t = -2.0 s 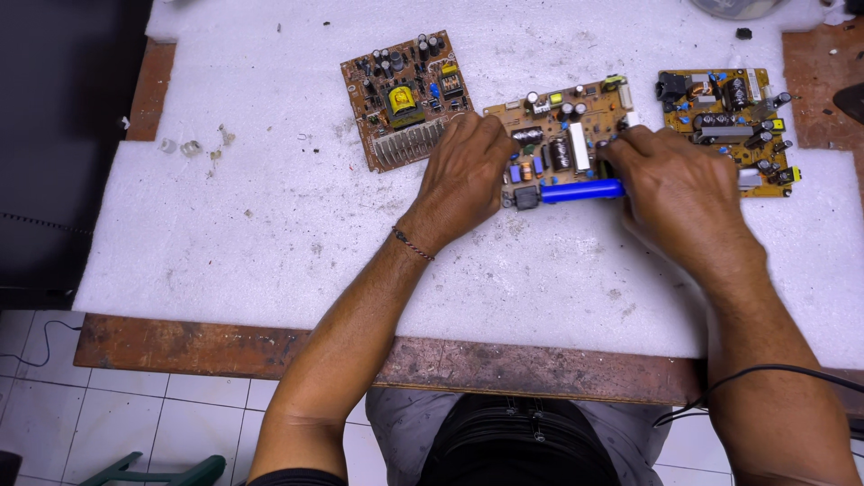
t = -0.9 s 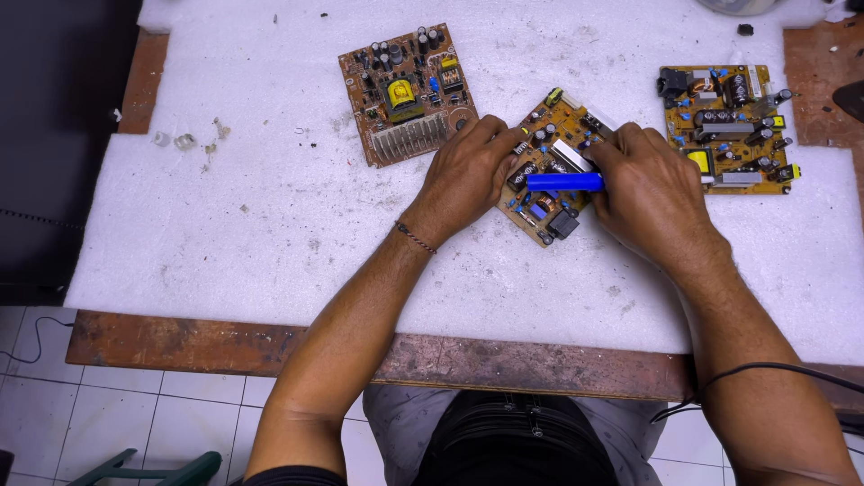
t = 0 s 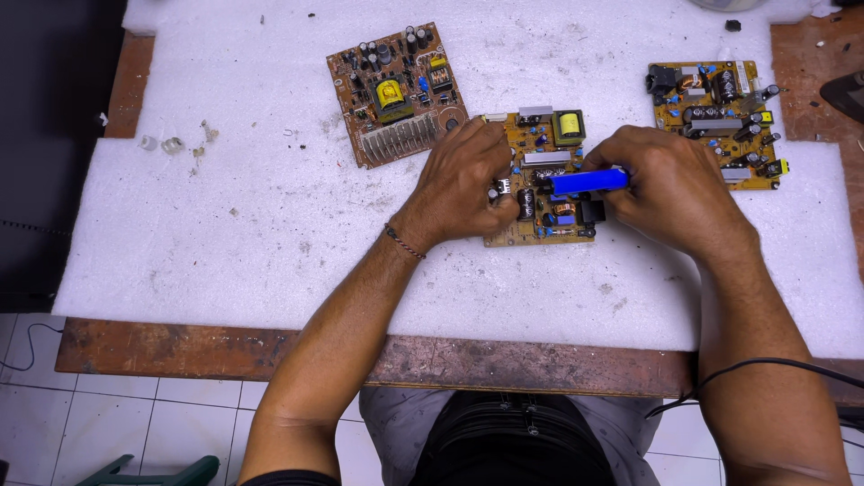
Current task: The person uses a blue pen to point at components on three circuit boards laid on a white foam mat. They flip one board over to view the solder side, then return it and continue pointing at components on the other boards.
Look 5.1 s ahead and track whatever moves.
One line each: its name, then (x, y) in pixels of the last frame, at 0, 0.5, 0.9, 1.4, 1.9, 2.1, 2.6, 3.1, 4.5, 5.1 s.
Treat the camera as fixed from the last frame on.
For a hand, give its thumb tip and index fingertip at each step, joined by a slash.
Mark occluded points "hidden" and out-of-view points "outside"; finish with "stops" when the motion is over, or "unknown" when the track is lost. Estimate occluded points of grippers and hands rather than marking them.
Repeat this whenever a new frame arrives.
blue and silver pen-like desoldering pump: (601, 180) (581, 179) (618, 143) (582, 165) (590, 185) (588, 184) (593, 174) (596, 200) (572, 238) (586, 216)
left hand: (503, 200)/(492, 178) (502, 200)/(493, 181) (501, 198)/(493, 182) (503, 199)/(495, 182) (503, 198)/(493, 182) (503, 199)/(497, 181) (505, 198)/(494, 181) (505, 197)/(495, 180) (525, 231)/(517, 178) (524, 230)/(516, 178)
right hand: (619, 185)/(595, 171) (596, 188)/(582, 172) (614, 152)/(615, 145) (595, 172)/(586, 161) (600, 194)/(587, 183) (595, 194)/(597, 192) (584, 192)/(592, 200) (614, 208)/(580, 197) (596, 246)/(534, 244) (590, 238)/(565, 235)

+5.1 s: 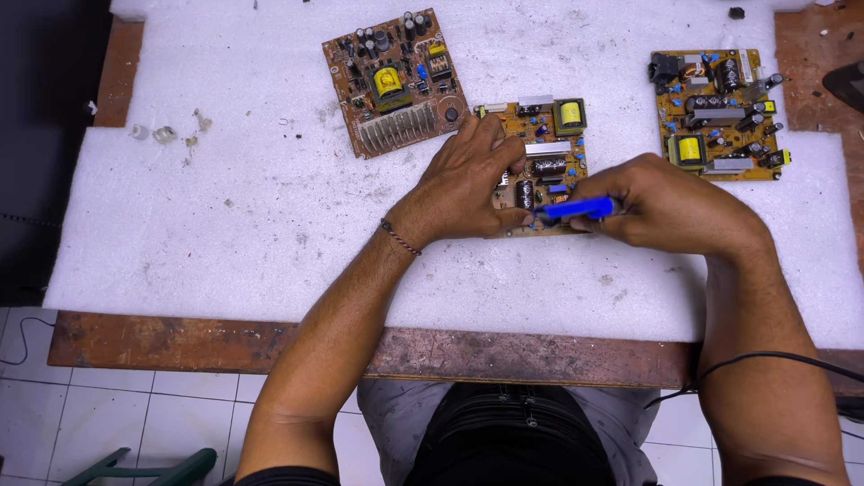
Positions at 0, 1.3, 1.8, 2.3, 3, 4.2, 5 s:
blue and silver pen-like desoldering pump: (587, 208) (599, 172) (597, 161) (588, 171) (589, 182) (592, 164) (603, 144)
left hand: (525, 223)/(517, 169) (522, 221)/(540, 185) (525, 209)/(542, 205) (496, 145)/(498, 144) (490, 148)/(523, 150) (470, 143)/(502, 113) (477, 166)/(514, 132)
right hand: (591, 231)/(566, 227) (591, 187)/(596, 177) (610, 176)/(592, 162) (602, 182)/(582, 168) (608, 192)/(591, 185) (619, 180)/(605, 179) (625, 161)/(597, 133)

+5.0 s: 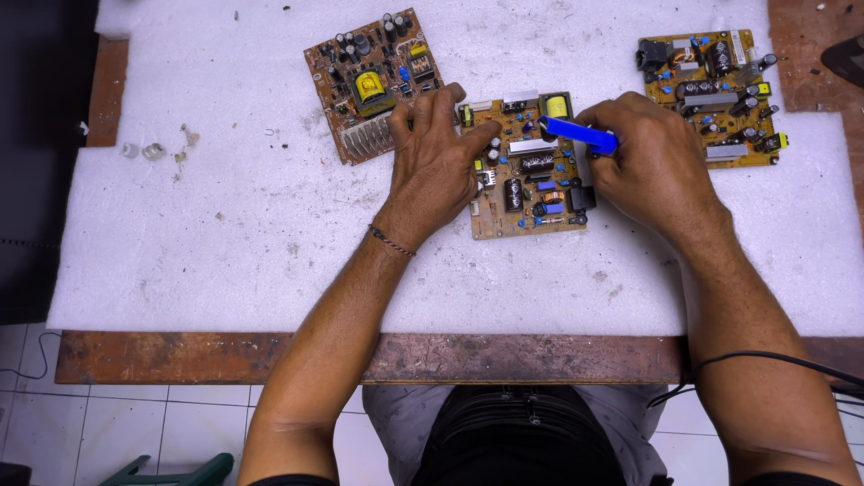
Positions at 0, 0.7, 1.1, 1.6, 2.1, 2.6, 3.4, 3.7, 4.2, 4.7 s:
blue and silver pen-like desoldering pump: (589, 136) (550, 153) (542, 145) (551, 136) (575, 125) (570, 133) (572, 139) (567, 141) stops
left hand: (461, 166)/(497, 129) (474, 150)/(505, 119) (487, 143)/(512, 113) (483, 128)/(534, 104) (485, 132)/(526, 112) (476, 135)/(516, 114) (499, 110)/(517, 114) (502, 125)/(511, 119) (514, 109)/(519, 116) (524, 115)/(530, 112)
right hand: (611, 153)/(582, 126) (579, 169)/(532, 114) (569, 153)/(535, 111) (583, 152)/(536, 113) (603, 146)/(566, 94) (598, 151)/(567, 102) (602, 154)/(576, 103) (599, 155)/(574, 103) (602, 158)/(578, 104) (601, 155)/(580, 105)

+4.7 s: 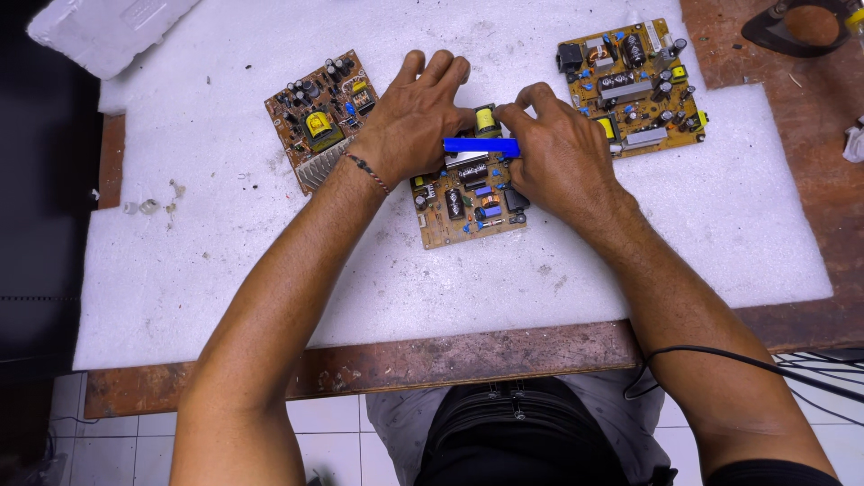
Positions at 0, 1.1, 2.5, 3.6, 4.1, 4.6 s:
blue and silver pen-like desoldering pump: (491, 146) (507, 130) (513, 146) (508, 152) (516, 153) (509, 158)
left hand: (457, 129)/(464, 126) (444, 135)/(443, 135) (398, 182)/(415, 169) (400, 177)/(406, 184) stops
right hand: (529, 156)/(501, 114) (543, 143)/(520, 98) (537, 153)/(511, 132) (519, 154)/(499, 144) (541, 167)/(509, 144) (525, 169)/(509, 152)

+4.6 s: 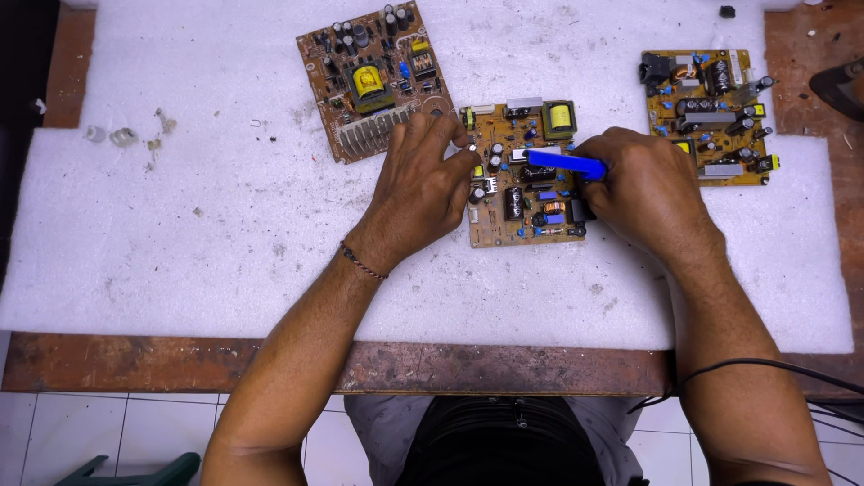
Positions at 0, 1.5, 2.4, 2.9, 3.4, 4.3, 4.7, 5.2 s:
blue and silver pen-like desoldering pump: (576, 165) (547, 207) (542, 201) (540, 202) (548, 202) (588, 157) (578, 160) (585, 144)
left hand: (460, 170)/(466, 170) (479, 199)/(483, 178) (485, 201)/(486, 186) (483, 203)/(489, 181) (474, 174)/(480, 171) (477, 172)/(475, 173) (488, 195)/(492, 175) (485, 193)/(485, 178)
right hand: (593, 181)/(575, 158) (556, 218)/(540, 196) (540, 210)/(537, 196) (539, 211)/(535, 196) (544, 209)/(537, 196) (590, 153)/(574, 138) (585, 162)/(566, 142) (582, 158)/(592, 132)

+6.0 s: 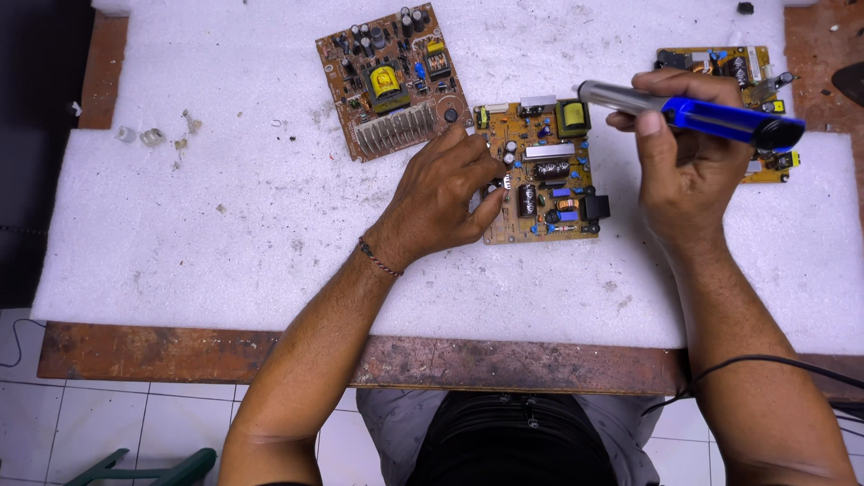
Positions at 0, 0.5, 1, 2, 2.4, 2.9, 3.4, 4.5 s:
blue and silver pen-like desoldering pump: (686, 113) (713, 88) (749, 92) (748, 102) (709, 109) (682, 117) (736, 97) (713, 96)
right hand: (651, 106)/(658, 88) (710, 70)/(702, 71) outside/(738, 64) (797, 75)/(724, 69) (665, 113)/(658, 109) (630, 122)/(628, 117) (750, 73)/(734, 70) (644, 94)/(637, 114)

